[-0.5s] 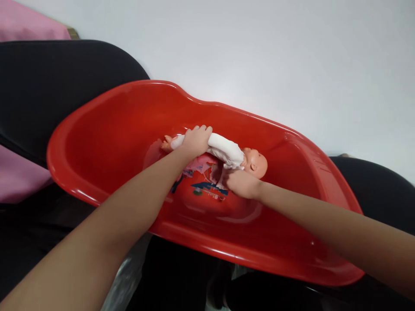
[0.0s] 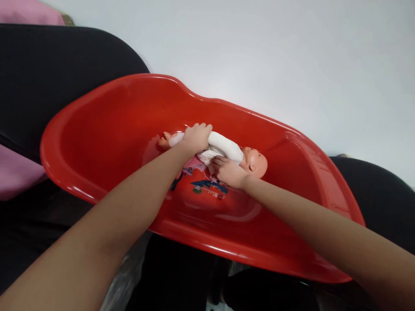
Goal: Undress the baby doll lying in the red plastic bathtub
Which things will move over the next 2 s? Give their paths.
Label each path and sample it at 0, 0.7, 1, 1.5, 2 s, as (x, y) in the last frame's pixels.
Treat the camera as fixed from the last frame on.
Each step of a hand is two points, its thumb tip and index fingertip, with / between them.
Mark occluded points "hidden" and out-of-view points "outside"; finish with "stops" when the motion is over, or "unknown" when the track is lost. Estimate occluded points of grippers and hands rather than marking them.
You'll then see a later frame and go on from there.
white cloth: (211, 159) (218, 159) (242, 170) (205, 163) (230, 178)
right hand: (215, 172)/(212, 171) (224, 170)/(220, 174) (246, 181)/(235, 180) (206, 171)/(203, 171) (234, 180)/(231, 187)

